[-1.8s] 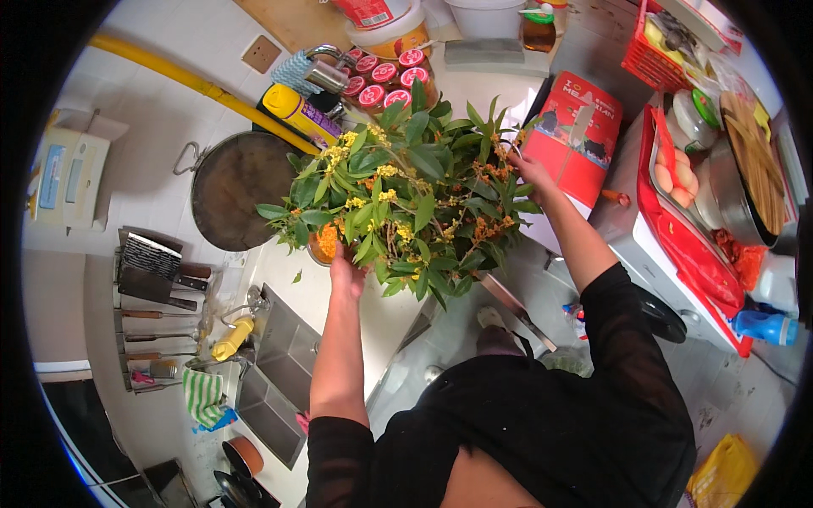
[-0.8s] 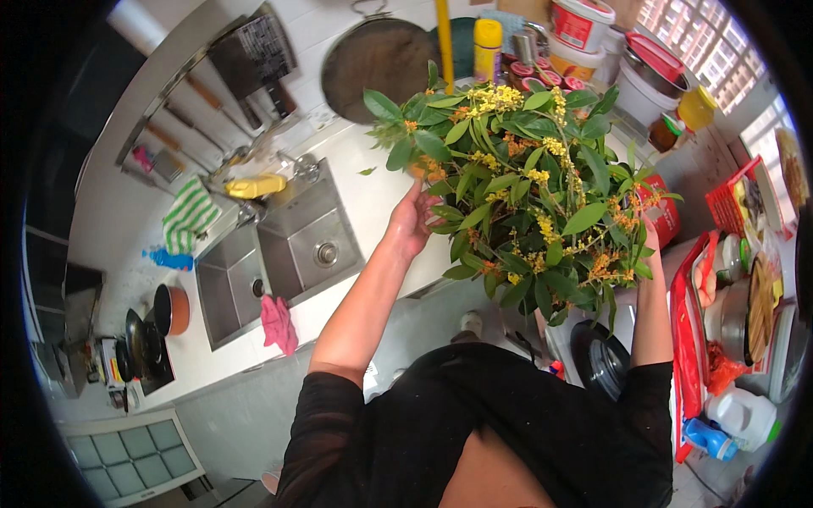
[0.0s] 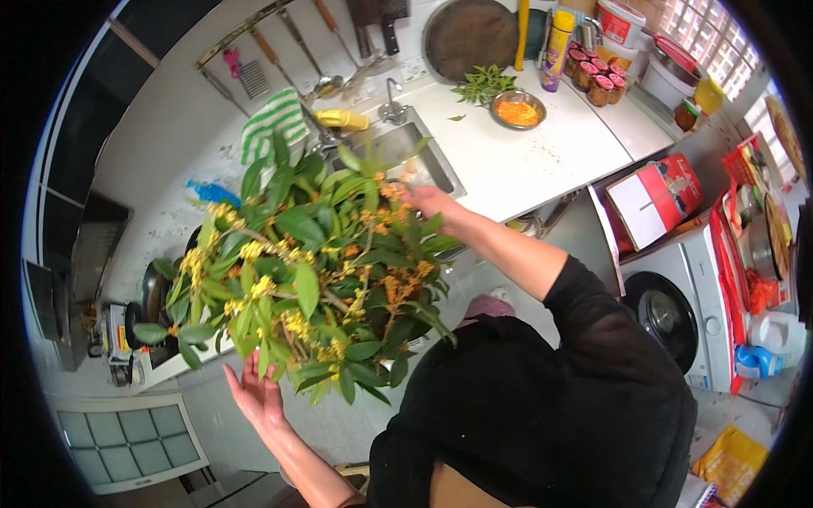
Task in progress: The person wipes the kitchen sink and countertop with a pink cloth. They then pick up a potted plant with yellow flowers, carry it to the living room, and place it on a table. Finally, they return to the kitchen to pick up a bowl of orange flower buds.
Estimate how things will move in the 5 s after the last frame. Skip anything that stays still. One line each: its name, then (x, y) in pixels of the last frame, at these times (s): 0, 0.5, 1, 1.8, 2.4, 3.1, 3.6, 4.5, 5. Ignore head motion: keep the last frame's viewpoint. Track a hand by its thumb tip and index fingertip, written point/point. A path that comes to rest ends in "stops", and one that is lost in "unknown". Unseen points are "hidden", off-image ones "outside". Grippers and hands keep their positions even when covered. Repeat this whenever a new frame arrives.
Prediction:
potted plant with yellow flowers: (315, 269) (264, 329) (259, 340) (200, 387) (177, 434) (146, 406) (151, 403) (162, 405) (160, 397)
left hand: (225, 365)/(250, 354) (241, 435)/(256, 417) (255, 442)/(266, 419) (209, 463)/(214, 451) (193, 490)/(197, 480) (154, 453)/(157, 445) (158, 443)/(161, 437) (178, 442)/(177, 435) (173, 438)/(175, 430)
right hand: (399, 196)/(396, 202) (292, 226)/(289, 232) (261, 251)/(260, 257) (202, 312)/(201, 314) (159, 372)/(163, 375) (138, 363)/(140, 365) (142, 358)/(144, 361) (146, 367)/(148, 367) (147, 350)/(148, 352)

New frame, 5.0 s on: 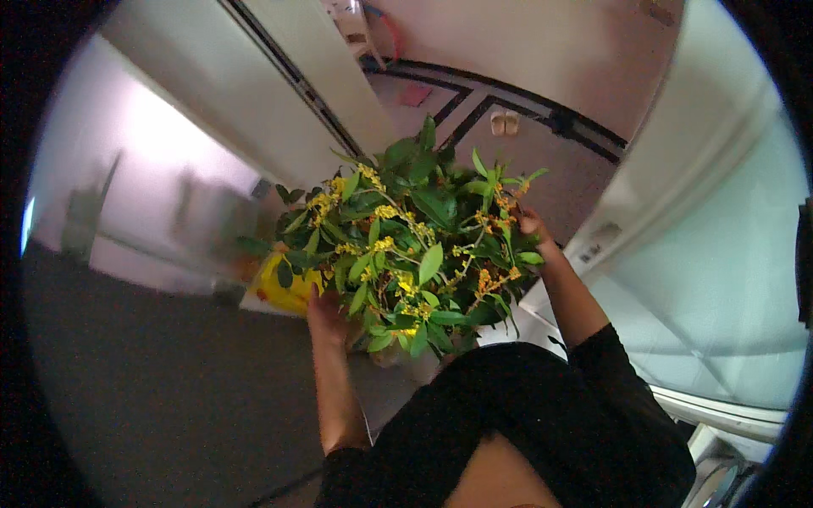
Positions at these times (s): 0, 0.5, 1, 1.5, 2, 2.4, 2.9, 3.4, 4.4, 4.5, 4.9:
potted plant with yellow flowers: (413, 248) (405, 254) (390, 268) (386, 266) (353, 280) (233, 346) (140, 305) (110, 321) (74, 277) (71, 279) (66, 278)
left hand: (311, 288)/(331, 283) (285, 282)/(307, 282) (278, 305)/(300, 302) (280, 320)/(304, 313) (260, 359)/(280, 351) (203, 451)/(209, 437) (126, 386)/(131, 376) (99, 380)/(103, 370) (62, 317)/(67, 311) (60, 319)/(65, 312) (55, 311)/(57, 305)
right hand: (517, 216)/(509, 208) (510, 236)/(504, 233) (493, 230)/(482, 230) (483, 229)/(472, 217) (451, 210)/(438, 204) (291, 237)/(286, 238) (178, 234)/(181, 238) (134, 248)/(135, 250) (89, 236)/(90, 238) (86, 238)/(86, 240) (80, 243)/(81, 244)

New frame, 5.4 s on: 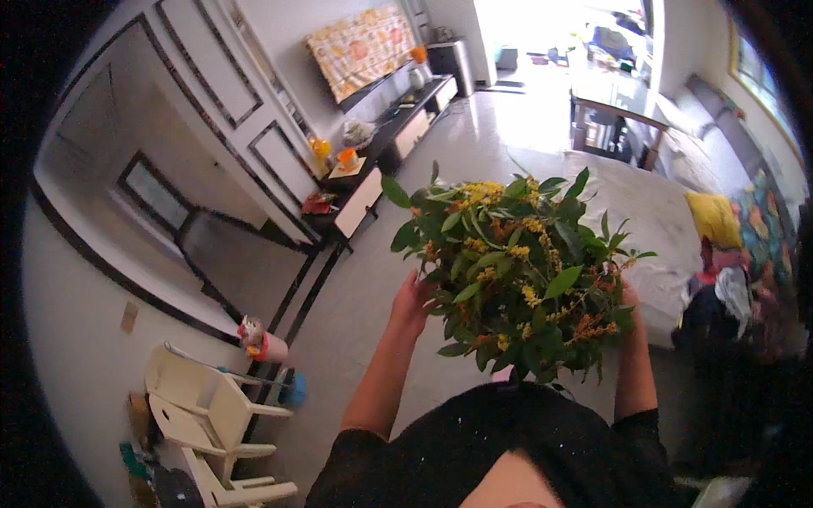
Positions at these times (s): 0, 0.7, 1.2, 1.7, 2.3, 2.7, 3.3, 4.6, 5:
potted plant with yellow flowers: (518, 273) (492, 132) (512, 94) (525, 75) (563, 76) (581, 76) (598, 81) (598, 67) (598, 67)
left hand: (411, 275)/(431, 283) (427, 125)/(437, 131) (458, 81)/(466, 84) (486, 63)/(492, 65) (534, 57)/(538, 62) (556, 58)/(559, 62) (583, 66)/(584, 70) (582, 61)/(585, 64) (594, 49)/(596, 51)
right hand: (610, 278)/(599, 273) (552, 140)/(546, 139) (564, 107)/(562, 109) (568, 85)/(567, 88) (591, 92)/(592, 94) (606, 93)/(607, 95) (615, 93)/(616, 99) (601, 78)/(603, 81) (591, 53)/(592, 54)

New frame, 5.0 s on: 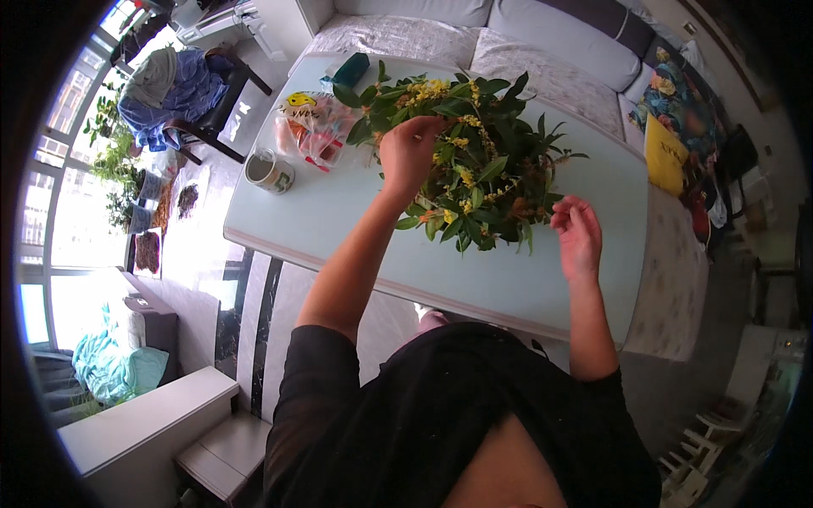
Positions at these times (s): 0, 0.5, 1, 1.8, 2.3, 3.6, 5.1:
left hand: (433, 131)/(435, 124) (414, 139)/(419, 137) (437, 127)/(431, 130) (410, 249)/(407, 249) (423, 245)/(421, 244) (428, 121)/(425, 119) (632, 365)/(627, 369)
right hand: (576, 208)/(569, 200) (575, 229)/(566, 222) (556, 229)/(547, 223) (548, 243)/(538, 239) (538, 250)/(529, 247) (547, 255)/(537, 253) (643, 437)/(641, 431)

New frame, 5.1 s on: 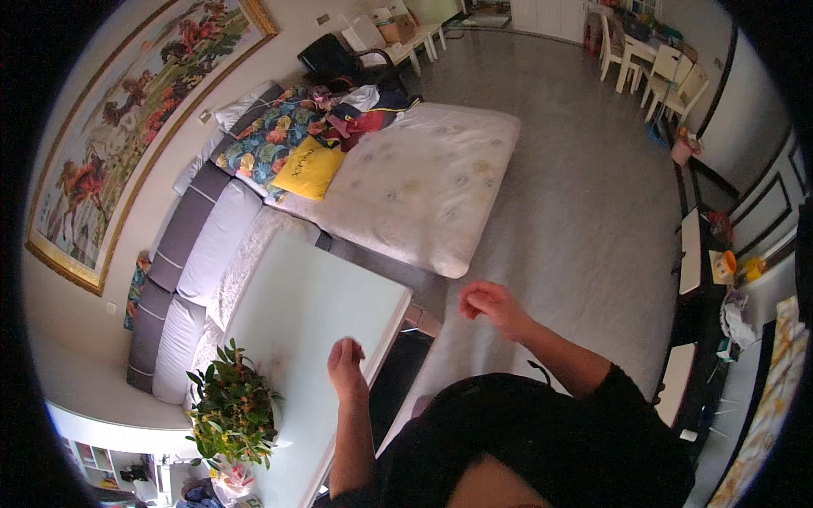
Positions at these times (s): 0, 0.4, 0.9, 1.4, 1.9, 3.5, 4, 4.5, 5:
left hand: (348, 342)/(355, 345) (416, 235)/(422, 240) (500, 123)/(502, 128) (516, 78)/(519, 81) (511, 39)/(513, 41) outside outside outside outside
right hand: (468, 296)/(460, 299) (526, 226)/(519, 227) (587, 147)/(581, 147) (575, 76)/(571, 78) (561, 39)/(558, 40) outside outside outside outside

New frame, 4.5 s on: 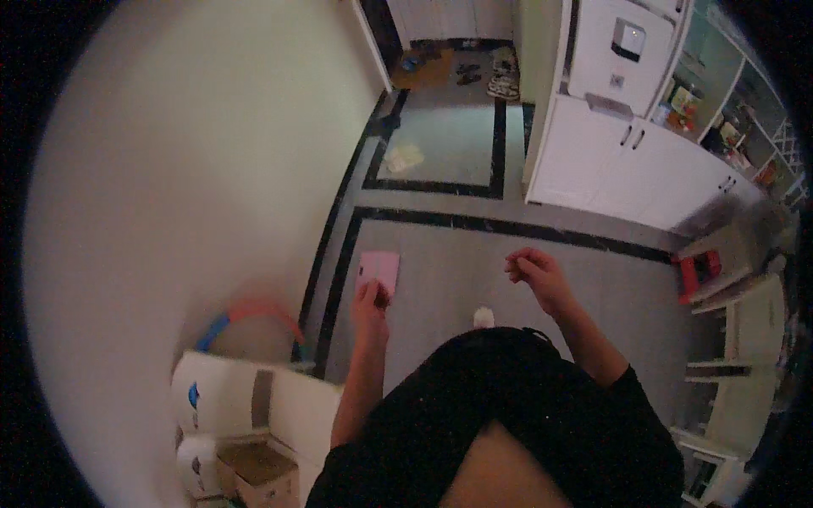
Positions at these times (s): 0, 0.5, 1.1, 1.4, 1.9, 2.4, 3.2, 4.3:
left hand: (371, 283)/(378, 289) (340, 218)/(346, 223) (448, 103)/(451, 106) (449, 86)/(451, 89) (492, 48)/(493, 51) (573, 41)/(573, 44) (635, 25)/(644, 21) (621, 18)/(621, 18)
right hand: (520, 262)/(511, 261) (464, 157)/(457, 161) (526, 98)/(521, 99) (502, 48)/(496, 51) (537, 34)/(533, 37) (618, 63)/(615, 63) (617, 34)/(617, 35) (643, 16)/(640, 17)

